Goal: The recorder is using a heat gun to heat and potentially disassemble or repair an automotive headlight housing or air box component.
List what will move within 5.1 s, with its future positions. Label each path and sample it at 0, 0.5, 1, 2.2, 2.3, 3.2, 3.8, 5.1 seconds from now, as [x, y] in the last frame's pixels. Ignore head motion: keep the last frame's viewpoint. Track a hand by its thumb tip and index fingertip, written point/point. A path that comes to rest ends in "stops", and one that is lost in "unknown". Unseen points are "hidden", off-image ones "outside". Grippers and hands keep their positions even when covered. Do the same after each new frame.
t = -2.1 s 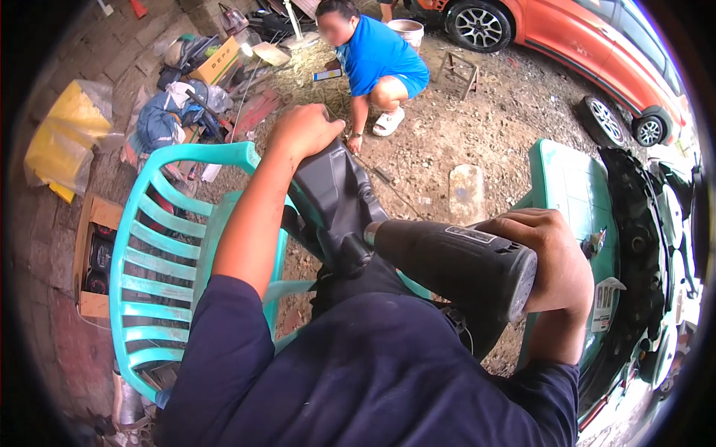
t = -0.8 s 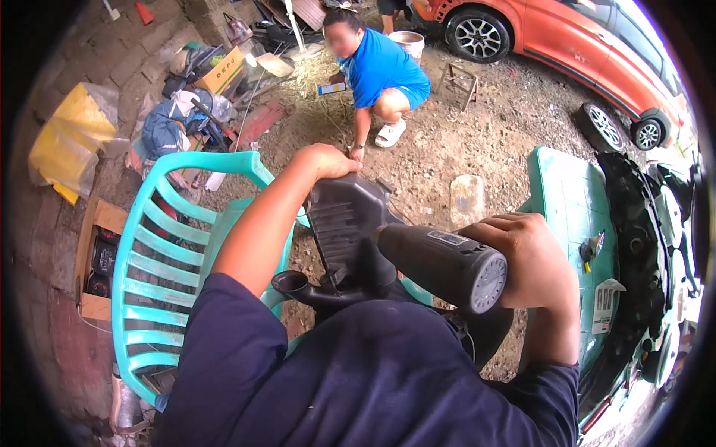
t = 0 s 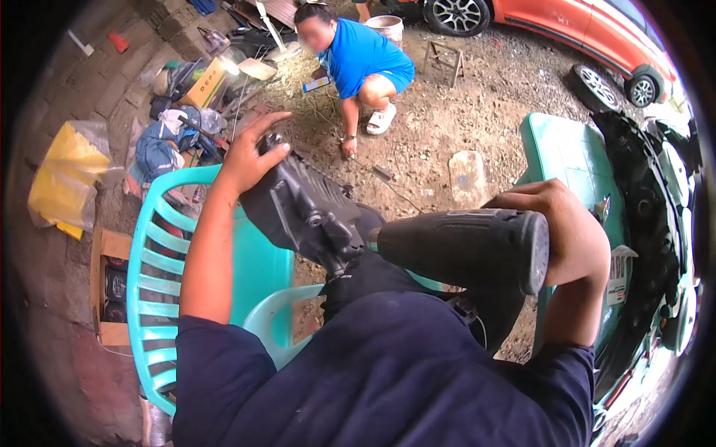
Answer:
black heat gun: [464, 248] [439, 208] [430, 205] [438, 207] [435, 210] [443, 200] [444, 205] [448, 217]
black plastic air box: [302, 212] [290, 213] [291, 214] [309, 204] [309, 203] [317, 202] [319, 204] hidden
left hand: [287, 150]/[289, 123] [265, 161]/[276, 144] [278, 150]/[280, 137] [284, 136]/[272, 137] [283, 135]/[271, 135] [297, 134]/[276, 140] [302, 134]/[280, 137] unknown
right hand: [514, 271]/[491, 221] [479, 228]/[469, 205] [471, 226]/[467, 205] [484, 231]/[468, 193] [484, 231]/[467, 195] [490, 228]/[473, 187] [486, 229]/[476, 183] [492, 233]/[478, 191]

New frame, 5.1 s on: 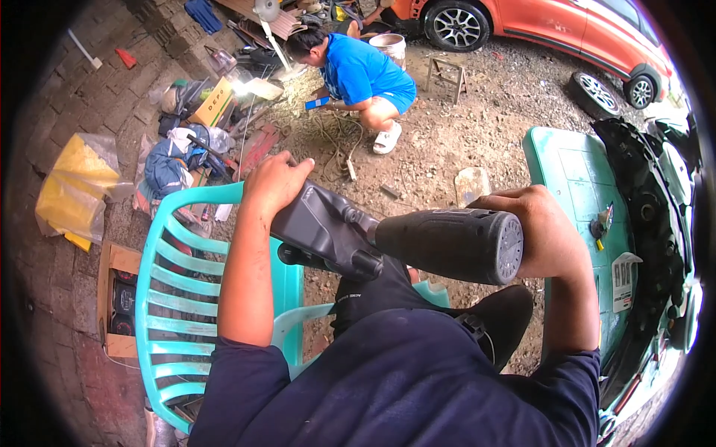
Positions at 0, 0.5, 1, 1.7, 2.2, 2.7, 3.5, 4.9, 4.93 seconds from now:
black heat gun: [447, 242] [454, 229] [453, 237] [452, 234] [453, 229] [459, 230] [458, 219] stops
right hand: [490, 256]/[476, 216] [493, 247]/[480, 205] [494, 254]/[478, 213] [491, 253]/[476, 210] [493, 249]/[479, 204] [496, 249]/[482, 206] [494, 230]/[488, 204] stops

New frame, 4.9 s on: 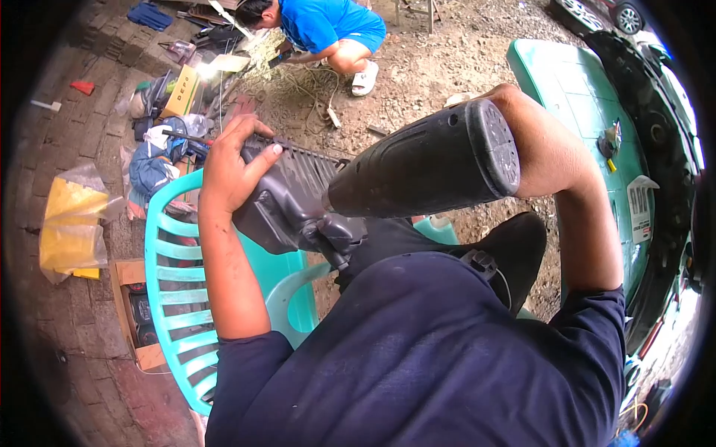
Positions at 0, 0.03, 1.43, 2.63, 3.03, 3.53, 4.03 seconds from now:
black heat gun: [423, 165] [424, 167] [425, 192] [405, 194] [398, 207] stops
black plastic air box: [293, 201] [294, 202] [285, 205] [297, 189] [300, 182] stops
left hand: [277, 149]/[266, 134] [277, 149]/[266, 135] [244, 152]/[243, 155] [264, 126]/[243, 127] [272, 121]/[255, 126] [271, 121]/[257, 127] [261, 124]/[251, 128]
right hand: [471, 172]/[467, 138] [470, 172]/[467, 138] [472, 199]/[460, 172] [454, 202]/[437, 174] [452, 210]/[431, 184] [447, 222]/[418, 192] [447, 222]/[425, 186]

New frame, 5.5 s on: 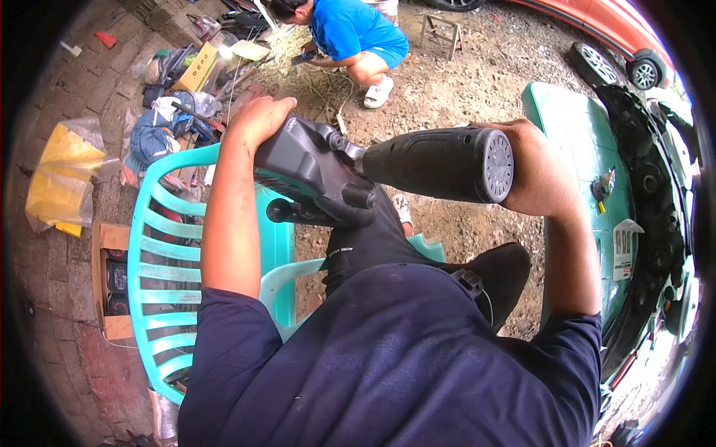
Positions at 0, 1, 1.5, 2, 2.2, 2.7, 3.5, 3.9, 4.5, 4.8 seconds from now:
black heat gun: [436, 163] [438, 172] [435, 173] [434, 165] [434, 160] [436, 158] [442, 168] [444, 185] [442, 192] [436, 187]
black plastic air box: [311, 170] [299, 173] [298, 175] [299, 173] [302, 176] [306, 180] [300, 187] [293, 193] [288, 206] [285, 211]
left hand: [292, 102]/[271, 104] [267, 111]/[267, 124] [266, 111]/[264, 123] [269, 109]/[263, 117] [273, 108]/[261, 111] [276, 110]/[260, 111] [268, 119]/[257, 121] [258, 130]/[253, 133] [247, 153]/[244, 152] [234, 161]/[232, 157]
right hand: [485, 180]/[466, 148] [482, 184]/[460, 153] [481, 184]/[462, 155] [482, 178]/[467, 151] [481, 175]/[463, 146] [483, 173]/[468, 145] [488, 181]/[475, 152] [488, 196]/[476, 169] [487, 199]/[471, 170] [482, 194]/[468, 168]

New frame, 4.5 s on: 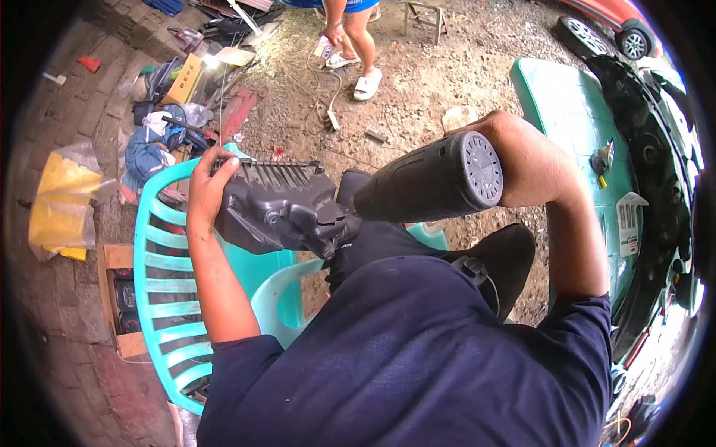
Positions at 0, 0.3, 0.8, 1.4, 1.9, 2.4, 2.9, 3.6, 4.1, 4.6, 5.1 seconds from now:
black heat gun: [427, 181] [421, 177] [438, 132] [445, 110] [439, 115] [444, 122] [447, 129] [441, 130] [437, 107] [420, 141] [425, 124]
black plastic air box: [280, 209] [276, 214] [226, 178] [230, 185] [235, 163] [242, 128] [237, 121] [221, 118] [217, 120] [213, 120] [208, 124]
left hand: [234, 161]/[231, 160] [222, 170]/[219, 167] [136, 191]/[142, 174] [140, 191]/[147, 172] [146, 178]/[155, 162] [155, 168]/[171, 144] [155, 169]/[166, 153] [140, 173]/[145, 162] [131, 173]/[136, 165] [125, 177]/[130, 170] [117, 181]/[123, 175]
right hand: [476, 185]/[456, 156] [470, 180]/[453, 154] [489, 184]/[479, 100] [499, 172]/[497, 73] [506, 168]/[493, 107] [512, 162]/[496, 118] [517, 172]/[495, 108] [510, 181]/[495, 106] [496, 164]/[493, 93] [487, 189]/[474, 103] [488, 169]/[483, 82]

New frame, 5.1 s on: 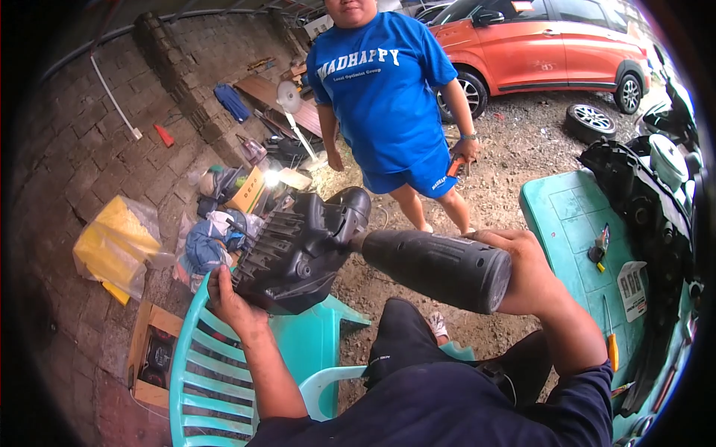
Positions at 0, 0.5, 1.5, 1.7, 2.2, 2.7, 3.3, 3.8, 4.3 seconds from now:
black heat gun: [434, 268] [436, 259] [439, 260] [439, 265] [437, 263] [443, 249] stops
left hand: [220, 267]/[221, 265] [217, 265]/[218, 262] [227, 265]/[235, 254] [229, 264]/[240, 251] [226, 266]/[236, 256] [223, 268]/[233, 256] [218, 269]/[224, 256] [216, 268]/[221, 257] [212, 270]/[212, 264]

